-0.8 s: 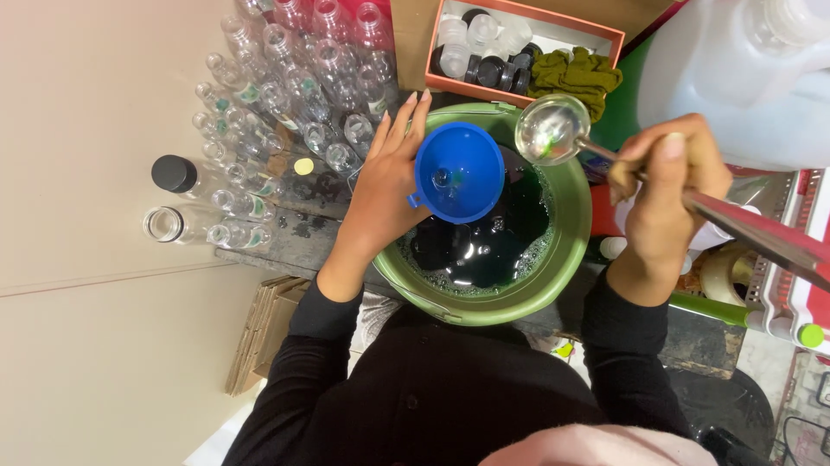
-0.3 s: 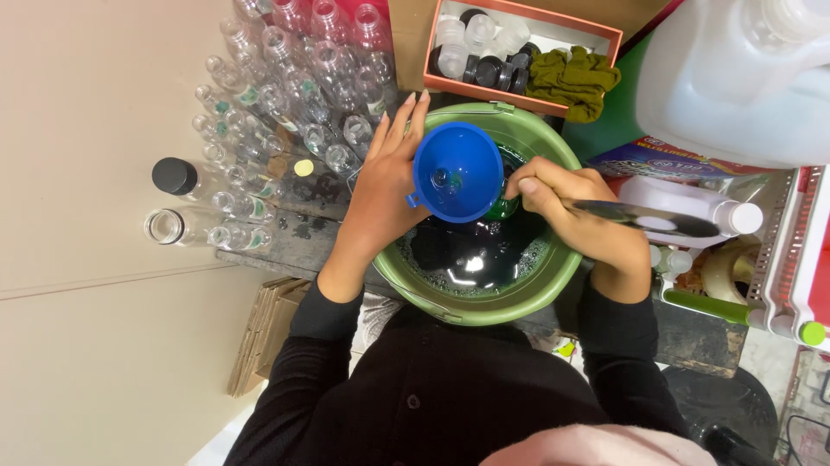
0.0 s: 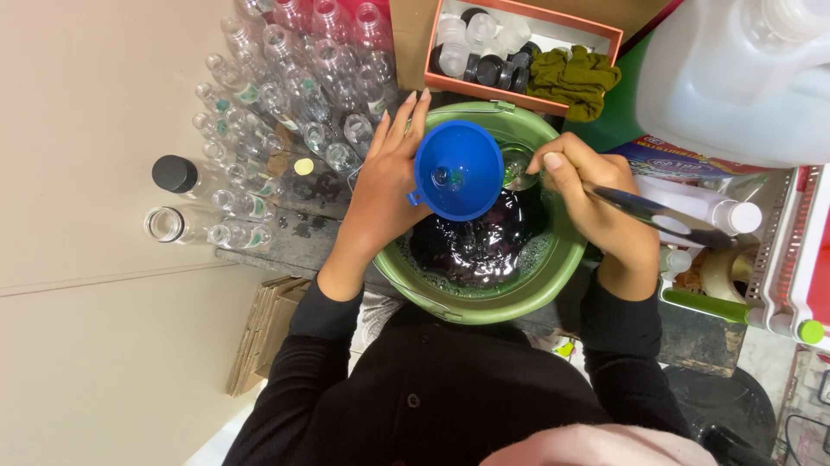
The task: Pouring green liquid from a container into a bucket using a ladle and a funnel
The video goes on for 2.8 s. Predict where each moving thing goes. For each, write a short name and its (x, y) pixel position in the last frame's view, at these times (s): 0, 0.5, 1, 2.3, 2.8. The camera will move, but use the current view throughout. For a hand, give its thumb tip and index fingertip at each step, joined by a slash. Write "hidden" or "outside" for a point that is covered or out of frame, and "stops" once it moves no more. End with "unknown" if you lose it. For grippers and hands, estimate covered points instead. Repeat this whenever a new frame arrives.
long-handled steel ladle: (603, 194) (605, 203) (629, 190) (649, 219) (622, 236)
left hand: (456, 193)/(451, 133) (458, 192)/(453, 133) (458, 193)/(451, 134) (453, 194)/(457, 145) (454, 193)/(458, 153)
right hand: (549, 155)/(531, 166) (546, 165)/(530, 179) (568, 152)/(545, 168) (617, 171)/(586, 185) (589, 206)/(552, 205)

